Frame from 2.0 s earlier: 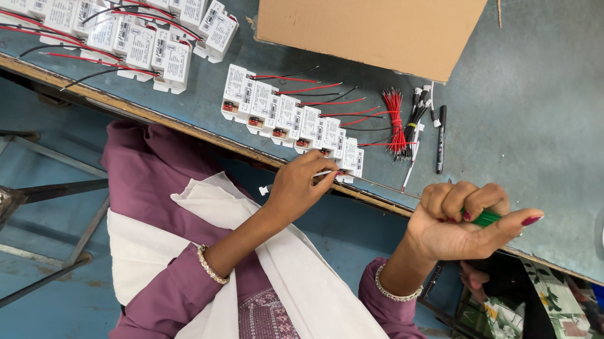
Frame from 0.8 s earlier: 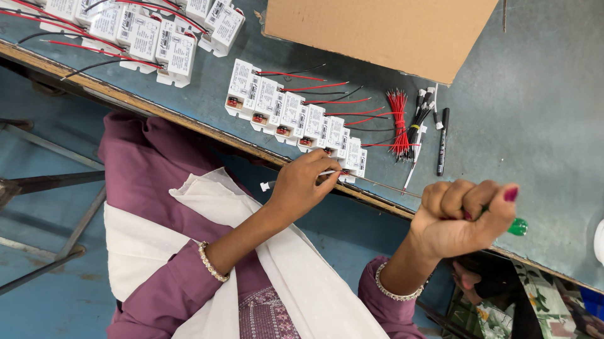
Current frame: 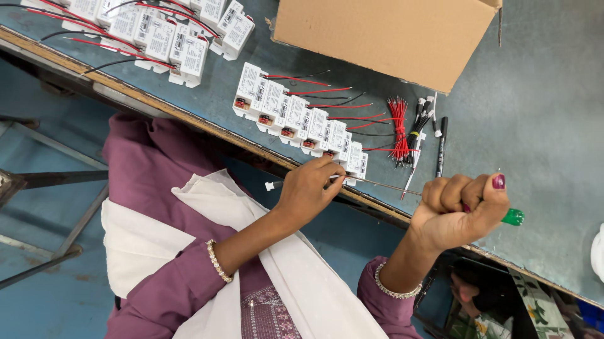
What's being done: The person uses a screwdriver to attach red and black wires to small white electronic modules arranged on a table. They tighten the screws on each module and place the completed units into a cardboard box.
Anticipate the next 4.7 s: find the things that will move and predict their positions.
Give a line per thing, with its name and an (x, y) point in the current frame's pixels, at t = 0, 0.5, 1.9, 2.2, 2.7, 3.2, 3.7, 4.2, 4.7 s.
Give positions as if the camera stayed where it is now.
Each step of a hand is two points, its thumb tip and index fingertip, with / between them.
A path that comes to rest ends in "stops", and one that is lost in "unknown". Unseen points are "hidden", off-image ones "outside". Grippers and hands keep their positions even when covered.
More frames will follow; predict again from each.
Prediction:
green-handled screwdriver: (434, 198) (439, 198) (439, 194) (439, 194) (438, 194) (436, 191) (437, 189) (436, 187) (434, 185)
black and white wire with connector: (307, 181) (307, 182) (308, 177) (308, 177) (308, 179) (315, 185) (318, 185) stops
right hand: (503, 183)/(475, 211) (520, 186)/(486, 212) (511, 182)/(479, 209) (510, 181)/(478, 207) (508, 178)/(478, 207) (494, 173)/(472, 203) (491, 171)/(471, 201) stops

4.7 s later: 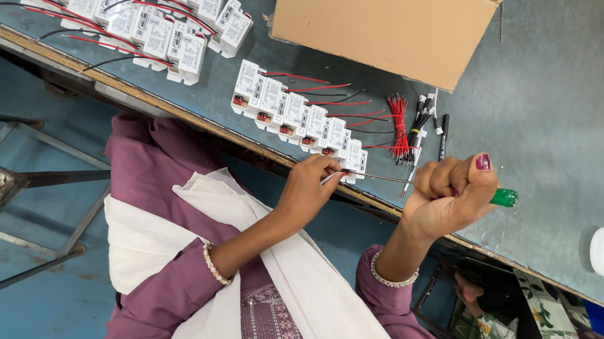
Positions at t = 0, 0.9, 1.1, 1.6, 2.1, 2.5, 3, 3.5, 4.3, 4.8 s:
green-handled screwdriver: (430, 185) (432, 184) (433, 182) (430, 200) (426, 185) (543, 54) (433, 177) (429, 184) (408, 217) (414, 197)
white electronic module: (355, 160) (355, 160) (355, 160) (355, 160) (395, 160) outside hidden hidden hidden hidden
black and white wire with connector: (319, 186) (306, 187) (304, 184) (310, 188) (359, 198) hidden hidden hidden hidden hidden
black and white wire with connector: (415, 162) (415, 162) (415, 162) (415, 162) (415, 162) (415, 162) (415, 162) (431, 168) (382, 217) (375, 195)
left hand: (340, 175)/(336, 168) (345, 171)/(336, 171) (343, 170)/(335, 172) (341, 171)/(337, 170) (375, 177)/(378, 177) (322, 131)/(341, 133) (306, 132)/(321, 132) (312, 137)/(325, 141) (369, 199)/(377, 190) (353, 179)/(362, 173)
right hand: (485, 166)/(466, 196) (487, 165)/(467, 197) (488, 160)/(470, 193) (422, 156)/(416, 180) (415, 158)/(410, 174) outside/(528, 4) (413, 180)/(422, 188) (413, 185)/(415, 194) (384, 204)/(392, 195) (389, 175)/(386, 166)

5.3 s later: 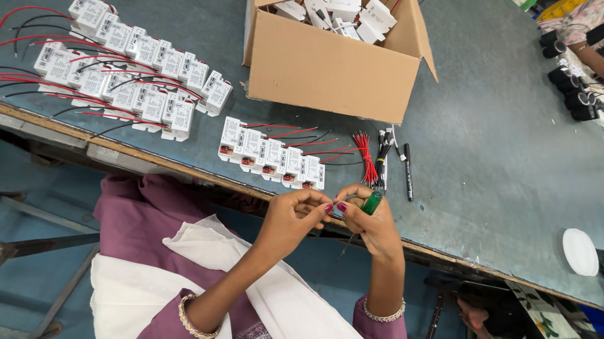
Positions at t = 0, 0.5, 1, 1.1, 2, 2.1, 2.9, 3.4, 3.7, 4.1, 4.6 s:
green-handled screwdriver: (364, 215) (366, 213) (353, 211) (352, 209) (335, 190) (338, 193) (375, 201) (372, 200) (373, 199) (368, 198) (365, 199)
black and white wire with connector: (316, 209) (287, 237) (286, 221) (285, 221) (263, 206) (262, 204) (262, 197) (254, 198) (251, 199) (247, 200) (243, 201)
left hand: (328, 207)/(332, 204) (321, 205)/(327, 209) (312, 200)/(318, 201) (311, 200)/(316, 198) (295, 196)/(295, 193) (297, 198)/(296, 196) (300, 201)/(296, 198) stops
right hand: (344, 205)/(340, 200) (349, 199)/(351, 196) (331, 197)/(327, 194) (331, 194)/(327, 192) (311, 198)/(318, 166) (315, 202)/(318, 169) (440, 192)/(409, 207) (432, 185)/(405, 205) (433, 183)/(406, 203) (419, 181)/(402, 205) (409, 180)/(398, 206)

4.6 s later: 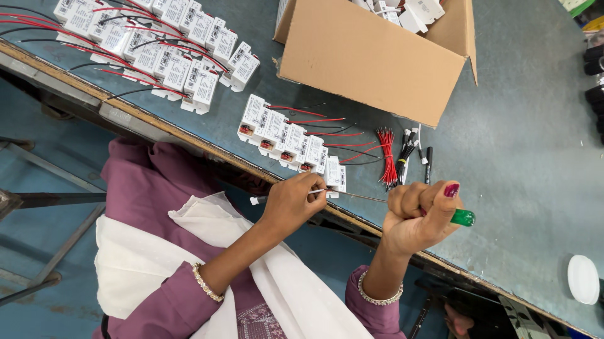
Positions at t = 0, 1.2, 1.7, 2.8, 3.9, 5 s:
right hand: (455, 191)/(432, 216) (457, 183)/(438, 211) (452, 177)/(437, 206) (456, 176)/(438, 207) (455, 179)/(437, 208) (453, 180)/(436, 209)

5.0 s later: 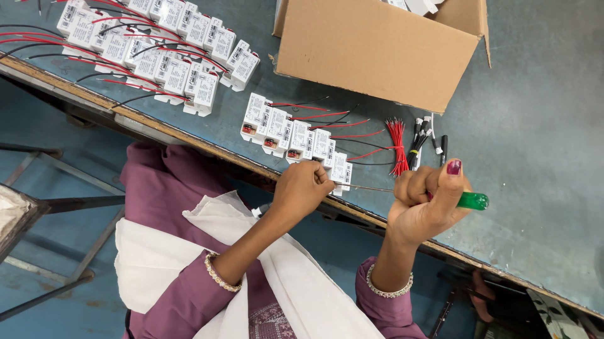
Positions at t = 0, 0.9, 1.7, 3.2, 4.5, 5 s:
green-handled screwdriver: (410, 192) (414, 191) (376, 208) (470, 134) (382, 205) (352, 197)
black and white wire with connector: (294, 198) (297, 196) (315, 197) hidden hidden hidden
black and white wire with connector: (433, 134) (433, 134) (433, 134) (433, 134) (317, 210) (299, 201)
left hand: (331, 185)/(321, 188) (330, 179)/(327, 181) (339, 185)/(335, 189) (328, 175)/(330, 175) (332, 191)/(339, 185) (316, 173)/(322, 176)
right hand: (457, 168)/(442, 200) (467, 164)/(452, 194) (363, 179)/(357, 191) (453, 123)/(452, 127) (354, 188)/(348, 178) (334, 179)/(333, 177)

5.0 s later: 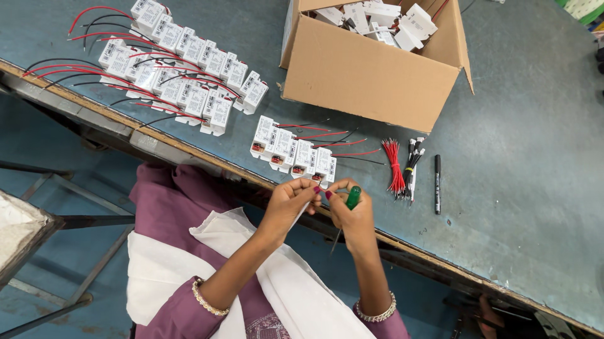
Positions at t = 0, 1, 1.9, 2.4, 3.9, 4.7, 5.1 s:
green-handled screwdriver: (348, 209) (404, 207) (387, 196) (381, 193) (385, 191) (384, 188) (380, 187)
black and white wire with connector: (300, 215) (281, 199) (281, 198) (281, 199) (287, 201) stops
left hand: (316, 188)/(321, 190) (313, 190)/(309, 188) (314, 190)/(310, 189) stops
right hand: (332, 193)/(331, 191) (457, 194)/(427, 213) (447, 188)/(417, 204) (431, 184)/(412, 204) (435, 175)/(415, 198) (423, 163)/(417, 194) (417, 162)/(412, 194)

